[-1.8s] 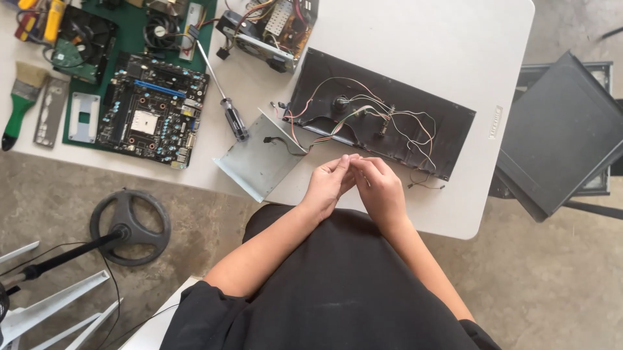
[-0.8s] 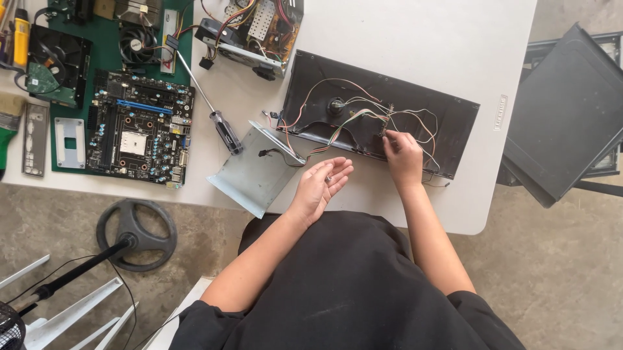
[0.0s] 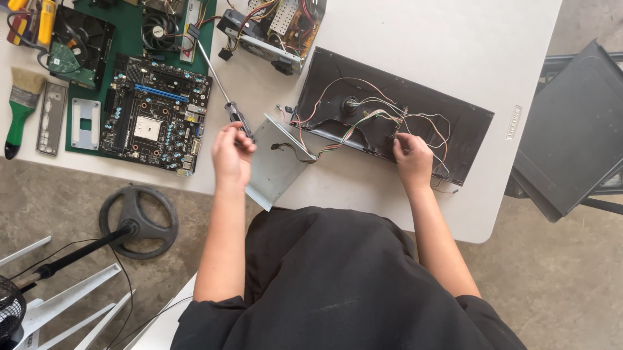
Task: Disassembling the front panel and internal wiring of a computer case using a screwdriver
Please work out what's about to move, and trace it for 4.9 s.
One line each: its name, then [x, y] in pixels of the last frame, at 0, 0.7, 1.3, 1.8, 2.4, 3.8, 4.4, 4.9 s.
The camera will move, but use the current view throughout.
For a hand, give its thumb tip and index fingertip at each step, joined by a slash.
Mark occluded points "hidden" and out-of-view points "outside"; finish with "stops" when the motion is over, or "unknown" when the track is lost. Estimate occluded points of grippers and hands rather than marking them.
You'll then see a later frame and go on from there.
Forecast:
clear-handled screwdriver: [231, 107] [229, 108] [215, 119] [428, 184] [458, 190] [452, 156] [447, 148] [448, 149]
left hand: [232, 128]/[239, 124] [243, 119]/[228, 125] [227, 135]/[232, 144] [426, 214]/[410, 210] [395, 143]/[401, 136] stops
right hand: [397, 139]/[399, 135] [396, 142]/[396, 135] [395, 144]/[402, 129] [413, 229]/[403, 224] [463, 212]/[494, 208] [454, 167]/[488, 147] [451, 158]/[469, 130] [466, 162]/[463, 144]

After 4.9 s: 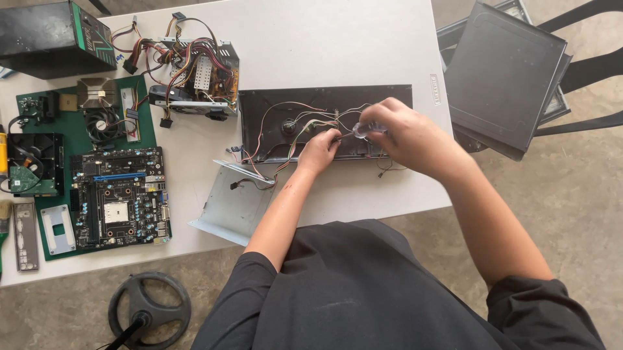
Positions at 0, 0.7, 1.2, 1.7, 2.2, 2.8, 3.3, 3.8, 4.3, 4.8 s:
clear-handled screwdriver: [362, 130] [365, 122] [365, 125] [362, 118] [354, 116] [343, 126] [341, 110] [335, 113] [347, 116] [345, 120]
left hand: [338, 144]/[342, 134] [339, 145]/[335, 128] [333, 143]/[334, 116] [359, 146]/[350, 121] [354, 127]/[359, 108] [351, 134]/[350, 119] [353, 122]/[346, 117] [353, 121]/[340, 114] [366, 131]/[351, 106] [361, 126]/[350, 116]
right hand: [374, 135]/[364, 121] [384, 125]/[374, 114] [385, 136]/[367, 122] [352, 112]/[391, 116] [367, 121]/[371, 103] [358, 132]/[346, 115] [342, 122]/[341, 73] [327, 115]/[351, 103] [354, 109]/[360, 94] [364, 124]/[352, 107]

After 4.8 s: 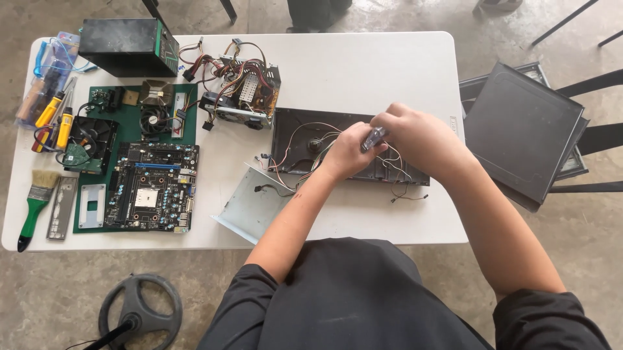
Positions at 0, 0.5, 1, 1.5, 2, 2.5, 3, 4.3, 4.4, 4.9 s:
clear-handled screwdriver: [372, 139] [373, 141] [374, 140] [371, 145] [381, 146] [383, 151] [383, 152] [391, 153] [392, 153] [422, 176]
left hand: [386, 146]/[377, 137] [389, 147]/[378, 140] [383, 152]/[380, 140] [383, 151]/[377, 141] [354, 181]/[342, 176] [343, 184]/[341, 181] [343, 184]/[342, 181] [345, 187]/[343, 183] [345, 187]/[343, 183] [354, 198]/[353, 195]
right hand: [390, 143]/[381, 127] [365, 125]/[397, 128] [379, 137]/[394, 125] [386, 147]/[383, 136] [379, 132]/[403, 131] [387, 155]/[393, 139] [391, 157]/[391, 143] [396, 150]/[396, 139] [395, 150]/[395, 136] [430, 181]/[438, 160]

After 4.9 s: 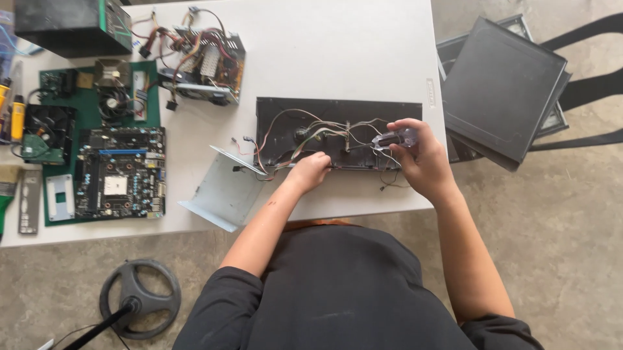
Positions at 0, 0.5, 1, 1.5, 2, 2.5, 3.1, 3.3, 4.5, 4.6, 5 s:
clear-handled screwdriver: [384, 142] [451, 145] [436, 182] [455, 169] [448, 146] [449, 140] [423, 126] [418, 116] [440, 125] [441, 128] [441, 135]
black front panel with wires: [339, 134] [339, 134] [339, 134] [339, 134] [339, 134] [339, 134] [339, 144] [338, 148] [349, 139] [350, 140] [345, 142]
left hand: [329, 170]/[327, 167] [325, 169]/[340, 165] [337, 120]/[337, 124] [346, 133]/[349, 130] [348, 131]/[351, 127] [346, 144]/[348, 138] [344, 146]/[345, 144] [344, 151]/[347, 148] [355, 150]/[354, 151] [355, 150]/[354, 152] [354, 139]/[353, 138]
right hand: [392, 147]/[398, 125] [476, 159]/[501, 137] [457, 197]/[483, 185] [476, 180]/[497, 165] [470, 155]/[489, 140] [473, 150]/[488, 136] [379, 124]/[380, 112] [380, 118]/[374, 115] [398, 120]/[392, 119] [399, 121]/[394, 119] [398, 127]/[394, 123]

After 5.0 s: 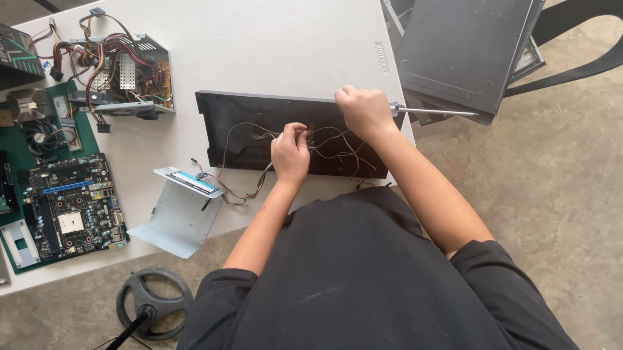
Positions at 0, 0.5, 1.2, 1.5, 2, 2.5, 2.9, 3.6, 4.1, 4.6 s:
clear-handled screwdriver: [398, 109] [400, 113] [401, 114] [400, 114] [397, 122] [367, 115] [344, 144] [337, 155] [329, 170] [322, 157]
left hand: [304, 131]/[303, 130] [309, 135]/[309, 132] [310, 123]/[311, 119] [311, 123]/[312, 120] [288, 159]/[293, 154] [313, 159]/[308, 150] stops
right hand: [352, 107]/[346, 105] [356, 106]/[351, 104] [355, 108]/[351, 106] [354, 107]/[351, 105] [347, 110]/[347, 102] [355, 118]/[356, 91] [347, 148]/[365, 133] [337, 163]/[350, 153] [328, 197]/[337, 185] [333, 156]/[332, 145]

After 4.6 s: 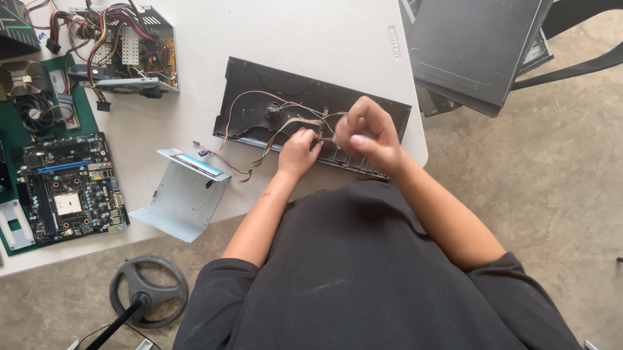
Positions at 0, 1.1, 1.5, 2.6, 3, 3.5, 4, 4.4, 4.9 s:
clear-handled screwdriver: [340, 140] [341, 148] [346, 138] [327, 156] [327, 148] [329, 146] [361, 134] [385, 110] [403, 94]
left hand: [320, 145]/[315, 139] [322, 145]/[316, 138] [322, 144]/[320, 127] [321, 152]/[320, 138] [321, 152]/[320, 140] [317, 149]/[319, 135] [319, 122]/[313, 113] [323, 120]/[318, 116] [324, 125]/[320, 122]
right hand: [351, 139]/[350, 129] [348, 146]/[351, 158] [342, 141]/[374, 130] [323, 189]/[323, 147] [320, 162]/[315, 132] [329, 169]/[326, 140] [404, 126]/[380, 123] [369, 86]/[369, 73] [358, 94]/[354, 92]

